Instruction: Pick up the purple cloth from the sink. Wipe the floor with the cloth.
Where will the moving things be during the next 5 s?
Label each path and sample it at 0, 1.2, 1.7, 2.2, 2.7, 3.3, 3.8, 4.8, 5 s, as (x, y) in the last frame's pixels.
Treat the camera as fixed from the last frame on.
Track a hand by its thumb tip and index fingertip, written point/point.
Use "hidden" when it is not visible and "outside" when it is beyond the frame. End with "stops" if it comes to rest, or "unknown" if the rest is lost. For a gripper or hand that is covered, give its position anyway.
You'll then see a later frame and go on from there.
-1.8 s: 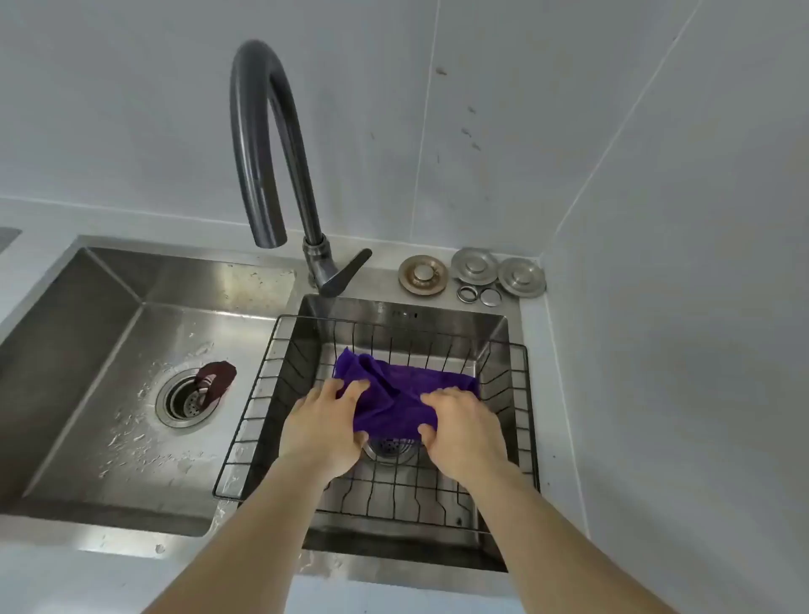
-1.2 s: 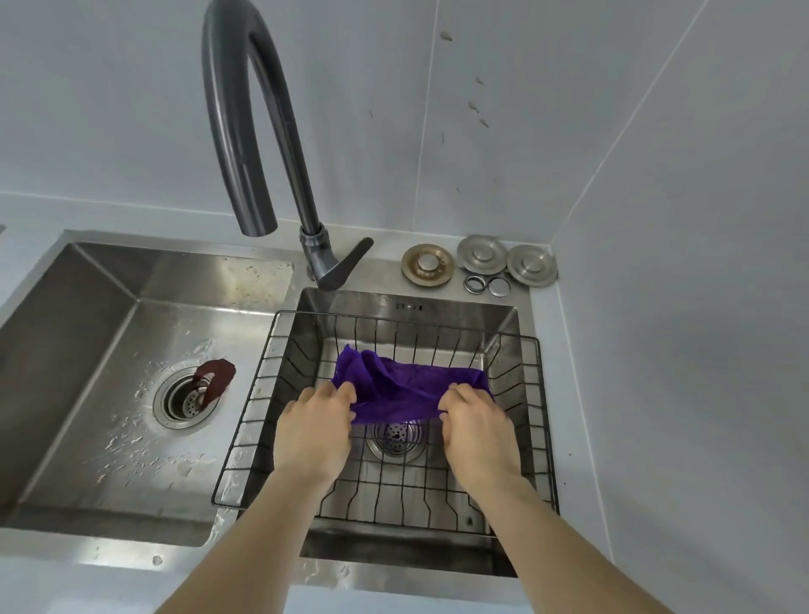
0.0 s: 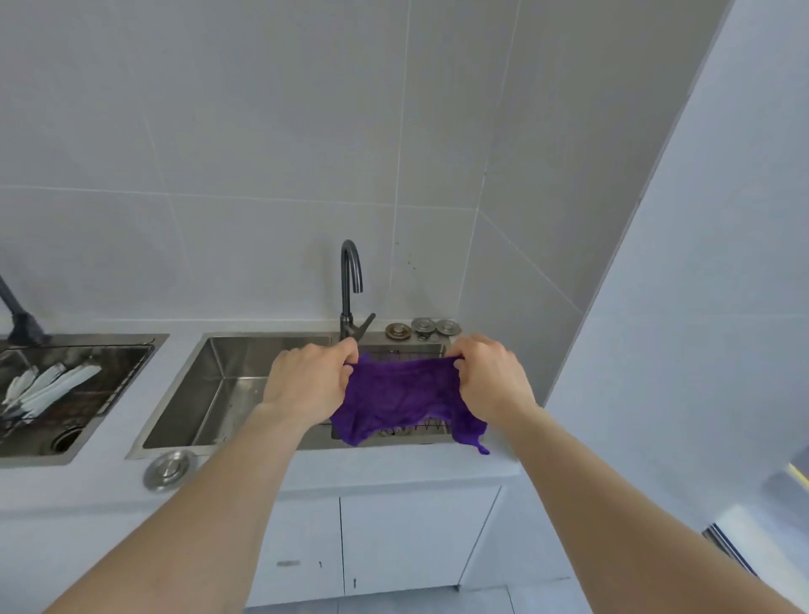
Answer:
purple cloth: (404, 395) outside outside outside outside outside outside outside outside
left hand: (348, 359)/(349, 358) (368, 596)/(365, 597) outside outside outside outside stops
right hand: (471, 364)/(451, 359) outside outside outside outside outside outside outside outside

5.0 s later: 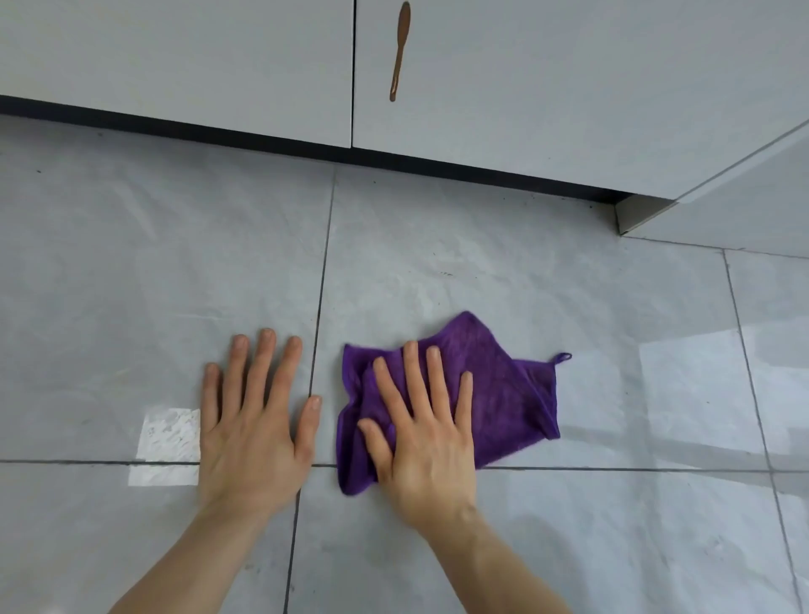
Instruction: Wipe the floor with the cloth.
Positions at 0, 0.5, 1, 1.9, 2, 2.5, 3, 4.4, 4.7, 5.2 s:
purple cloth: (449, 395) (508, 498) (515, 455) (447, 497) (457, 501) (542, 388) (433, 414) (336, 364) (382, 437) (440, 496)
left hand: (308, 398)/(283, 343) (310, 399)/(285, 342) (309, 398)/(284, 341) (312, 398)/(287, 341) (311, 398)/(285, 340) (313, 397)/(287, 341) (309, 395)/(281, 340) (176, 477)/(161, 418) (179, 479)/(163, 420) (400, 514)/(389, 442)
right hand: (368, 418)/(385, 362) (446, 507)/(436, 475) (450, 457)/(458, 436) (393, 553)/(407, 489) (405, 554)/(415, 492) (499, 395)/(520, 361) (378, 439)/(404, 387) (294, 399)/(305, 350) (345, 481)/(349, 428) (448, 496)/(459, 444)

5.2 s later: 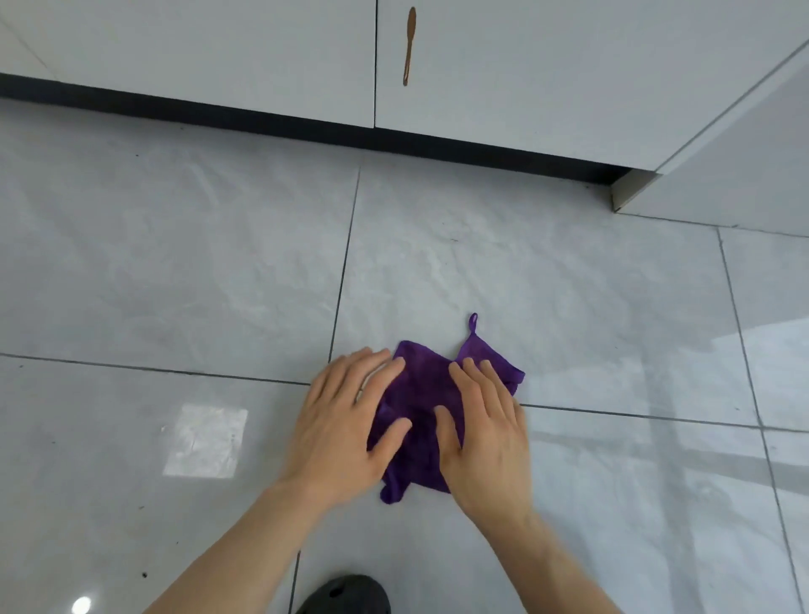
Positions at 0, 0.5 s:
purple cloth: (436, 408) (444, 427)
left hand: (402, 418)/(395, 362) (411, 473)/(425, 411)
right hand: (443, 409)/(454, 369) (440, 478)/(451, 406)

